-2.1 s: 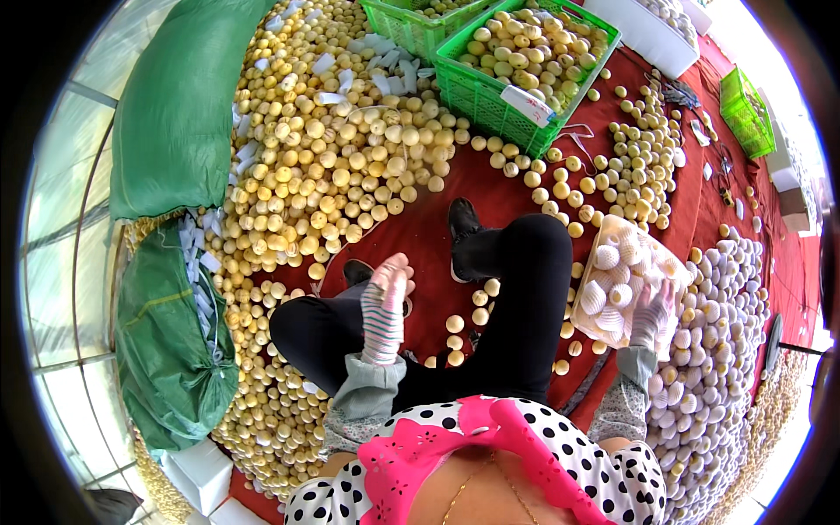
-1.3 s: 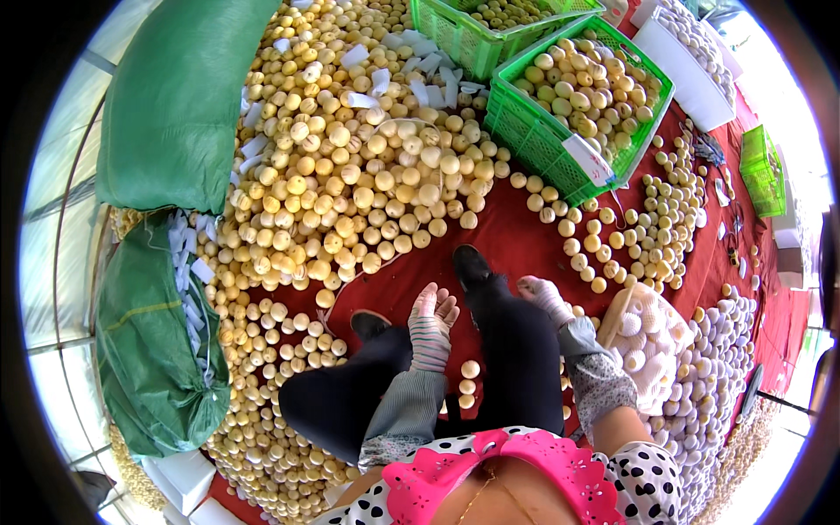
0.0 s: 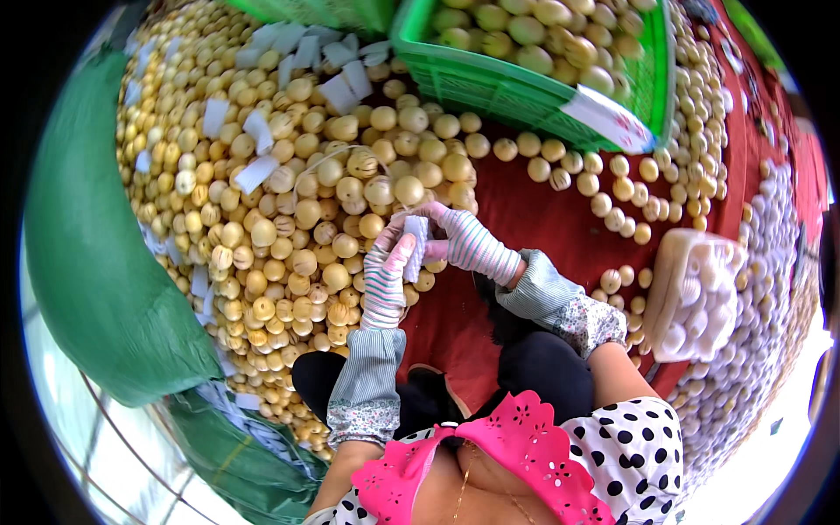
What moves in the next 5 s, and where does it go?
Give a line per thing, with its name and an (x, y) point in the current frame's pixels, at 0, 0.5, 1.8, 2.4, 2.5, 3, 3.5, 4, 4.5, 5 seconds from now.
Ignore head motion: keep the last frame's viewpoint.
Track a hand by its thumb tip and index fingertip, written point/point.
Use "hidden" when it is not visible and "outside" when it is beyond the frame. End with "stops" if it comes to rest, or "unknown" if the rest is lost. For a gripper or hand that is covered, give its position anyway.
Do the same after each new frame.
white foam net sleeve: (415, 247) (369, 249) (480, 270) (520, 255) (518, 273) (430, 282) (435, 316) (443, 310) (455, 326) (442, 281)
white foam net sleeve: hidden (447, 233) (459, 237) (459, 237) (459, 237) (459, 237) (454, 288) (460, 298) (485, 291) (424, 229)
yellow pepino melon: hidden (517, 156) (528, 170) (501, 268) (503, 281) (432, 283) (437, 316) (445, 310) (456, 326) (443, 281)
left hand: (408, 234)/(414, 219) (382, 241)/(370, 221) (464, 265)/(468, 264) (472, 267)/(506, 267) (477, 279)/(510, 278) (444, 292)/(418, 258) (427, 292)/(429, 263) (443, 277)/(450, 272) (446, 289)/(480, 286) (445, 247)/(430, 227)
right hand: (416, 250)/(415, 217) (467, 242)/(457, 200) (533, 156)/(547, 143) (541, 247)/(515, 244) (532, 270)/(506, 271) (452, 270)/(444, 256) (461, 283)/(446, 252) (465, 283)/(460, 274) (458, 256)/(456, 251) (462, 179)/(467, 175)

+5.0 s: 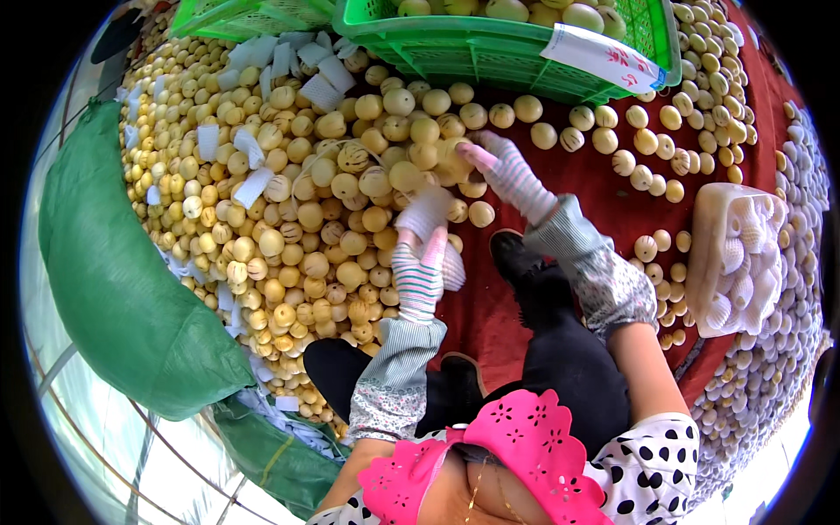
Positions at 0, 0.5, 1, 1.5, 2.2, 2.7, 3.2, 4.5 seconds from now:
white foam net sleeve: (450, 266) (489, 294) (512, 274) hidden hidden hidden hidden hidden
white foam net sleeve: (425, 213) (517, 227) (509, 218) (537, 196) hidden hidden hidden hidden
yellow pepino melon: (450, 266) (489, 294) (512, 274) hidden hidden hidden hidden hidden
yellow pepino melon: (455, 156) (497, 244) (509, 230) (551, 201) hidden hidden hidden hidden
white foam net sleeve: (322, 92) (322, 92) (322, 92) (322, 92) (322, 92) (322, 92) (333, 83) (526, 302)
left hand: (449, 230)/(434, 210) (464, 255)/(510, 245) (513, 238)/(498, 206) (517, 207)/(519, 188) (471, 232)/(470, 220) (467, 249)/(474, 239) (396, 267)/(405, 256) (495, 284)/(535, 298)
right hand: (458, 153)/(467, 147) (539, 215)/(497, 223) (524, 242)/(534, 231) (519, 230)/(541, 183) (749, 241)/(773, 243) (602, 193)/(596, 175) (338, 66)/(346, 52) (500, 188)/(503, 169)

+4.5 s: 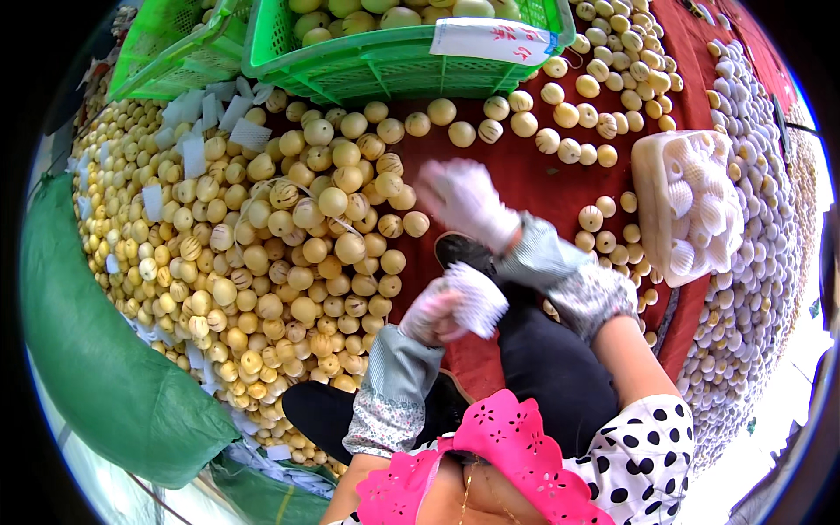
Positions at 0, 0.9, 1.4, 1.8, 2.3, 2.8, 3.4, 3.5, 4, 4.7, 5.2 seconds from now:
white foam net sleeve: (475, 298) (363, 286) (349, 306) (332, 274) (355, 268) (362, 277) (361, 301) (365, 301) (344, 261) (398, 263) (332, 274)
striped pepino melon: hidden hidden (347, 254) (354, 274) (386, 271) (384, 279) hidden hidden hidden hidden hidden
yellow pepino melon: hidden hidden hidden hidden hidden hidden (351, 175) (351, 175) (375, 189) (381, 284) (324, 275)
left hand: (437, 286)/(482, 291) (367, 291)/(358, 280) (354, 310)/(346, 297) (384, 283)/(330, 261) (410, 279)/(356, 257) (374, 285)/(372, 257) (356, 308)/(361, 297) (358, 307)/(363, 298) (351, 269)/(345, 252) (351, 296)/(399, 254) (305, 290)/(315, 262)
right hand: (428, 193)/(428, 174) (438, 208)/(434, 192) (357, 263)/(335, 246) (368, 252)/(363, 273) (400, 241)/(382, 269) (396, 293)/(374, 254) (378, 179)/(371, 157) (369, 186)/(358, 158) (396, 158)/(369, 200) (406, 245)/(390, 259) (309, 215)/(305, 198)

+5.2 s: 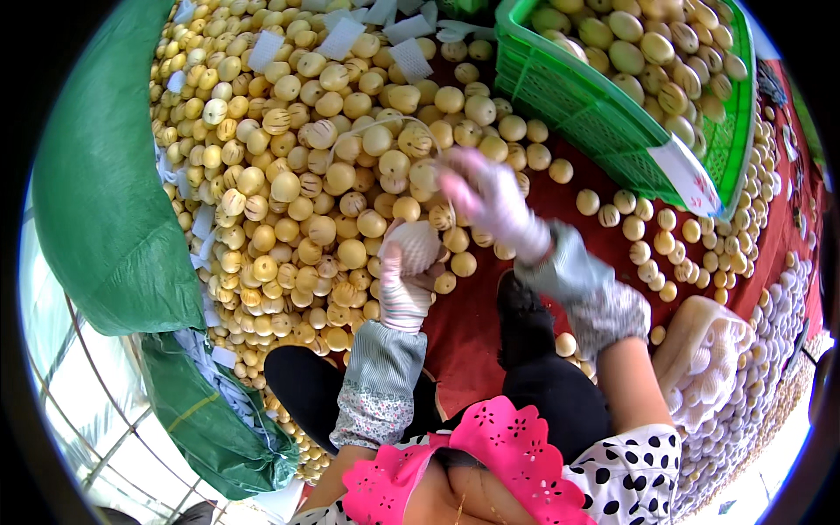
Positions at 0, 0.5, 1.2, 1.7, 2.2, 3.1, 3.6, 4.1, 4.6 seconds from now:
white foam net sleeve: (412, 245) (394, 281) (456, 324) (424, 263) (481, 306) (426, 322) (423, 319) (429, 319) (433, 313)
yellow pepino melon: (412, 245) (396, 280) (457, 323) (424, 262) (483, 306) (425, 322) (422, 319) (429, 319) (433, 313)
white foam net sleeve: (411, 60) (418, 108) (490, 290) (389, 202) (487, 229) (424, 280) (428, 279) (433, 269) (440, 276)
striped pepino melon: hidden hidden hidden (443, 158) (483, 257) hidden hidden hidden hidden
left hand: (388, 249)/(402, 223) (366, 262)/(384, 257) (445, 282)/(483, 280) (408, 232)/(387, 204) (490, 281)/(481, 234) (408, 291)/(418, 278) (399, 286)/(420, 278) (407, 284)/(434, 274) (419, 278)/(432, 274)
right hand: (440, 184)/(444, 165) (424, 121)/(424, 79) (445, 192)/(436, 178) (452, 148)/(439, 156) (523, 221)/(503, 228) (437, 186)/(441, 145) (540, 108)/(518, 105) (516, 222)/(527, 193) (502, 192)/(494, 176)

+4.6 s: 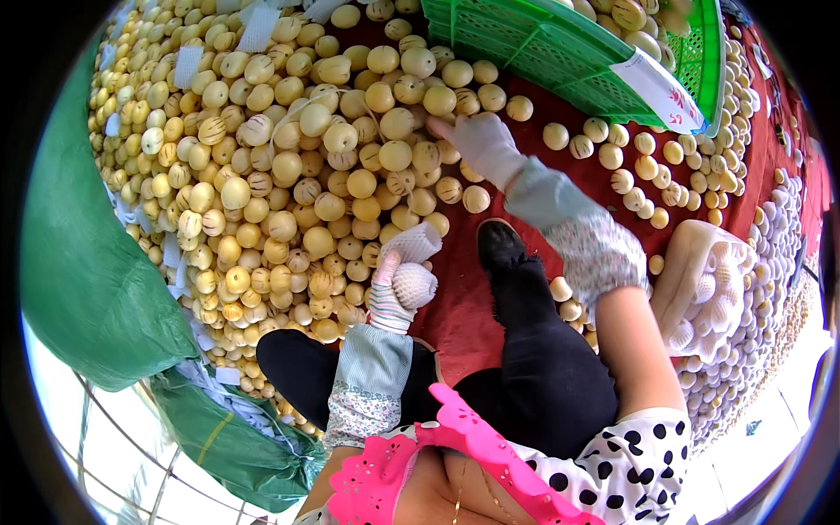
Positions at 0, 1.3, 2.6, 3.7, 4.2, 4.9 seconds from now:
white foam net sleeve: (413, 285) (454, 284) hidden hidden hidden hidden
yellow pepino melon: (413, 285) (454, 284) hidden hidden hidden hidden
white foam net sleeve: (412, 244) (476, 208) hidden hidden hidden hidden
white foam net sleeve: hidden (262, 25) (262, 25) (262, 25) (313, 96) (424, 253)
left hand: (390, 252)/(404, 244) (421, 233)/(471, 228) (549, 233)/(544, 202) (419, 228)/(425, 226) (383, 243)/(392, 233) (395, 236)/(391, 215)
right hand: (459, 143)/(447, 128) (497, 208)/(458, 204) (711, 251)/(719, 242) (733, 200)/(741, 201) (276, 41)/(261, 36) (424, 248)/(418, 227)

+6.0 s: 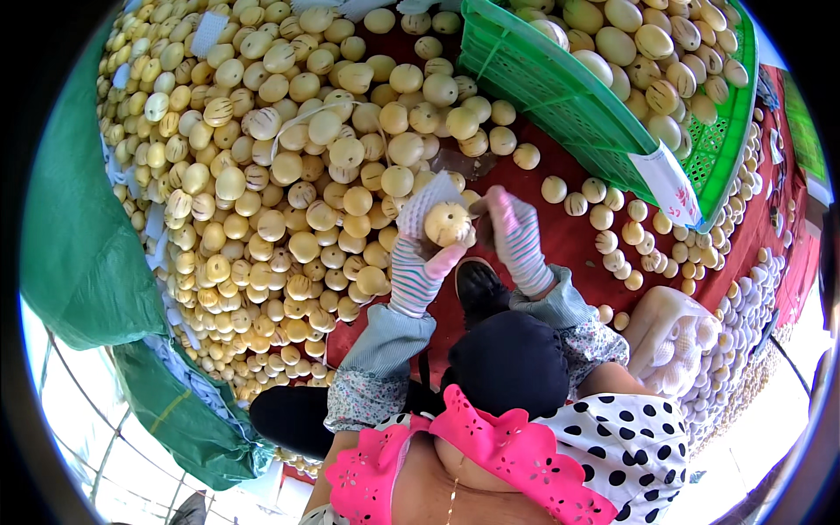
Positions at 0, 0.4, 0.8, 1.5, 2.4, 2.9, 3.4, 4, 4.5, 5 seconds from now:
white foam net sleeve: (427, 203) (419, 216) (355, 217) (386, 293) (428, 333) (425, 277) (426, 290) (428, 310) (419, 284) hidden
striped pepino melon: (448, 224) (421, 235) (362, 221) (394, 294) (430, 327) (426, 275) (428, 288) (431, 307) (416, 284) hidden
white foam net sleeve: hidden (354, 2) (354, 2) (410, 263) (461, 294) (399, 226) (401, 214) (437, 239) (406, 234) (473, 183)
yellow pepino melon: hidden hidden hidden hidden hidden (454, 191) (430, 230) (428, 256) (403, 234) (447, 173)
left hand: (459, 242)/(442, 204) (425, 246)/(424, 217) (355, 240)/(345, 207) (380, 267)/(386, 227) (431, 296)/(471, 280) (418, 246)/(408, 222) (446, 255)/(410, 206) (409, 282)/(446, 241) (368, 242)/(411, 225) (400, 189)/(417, 170)
right hand: (488, 196)/(472, 212) (446, 233)/(456, 219) (341, 125)/(353, 108) (418, 254)/(401, 231) (460, 180)/(479, 161) (471, 193)/(470, 207) (450, 212)/(451, 249) (464, 228)/(422, 230) (425, 247)/(424, 227) (449, 207)/(450, 168)

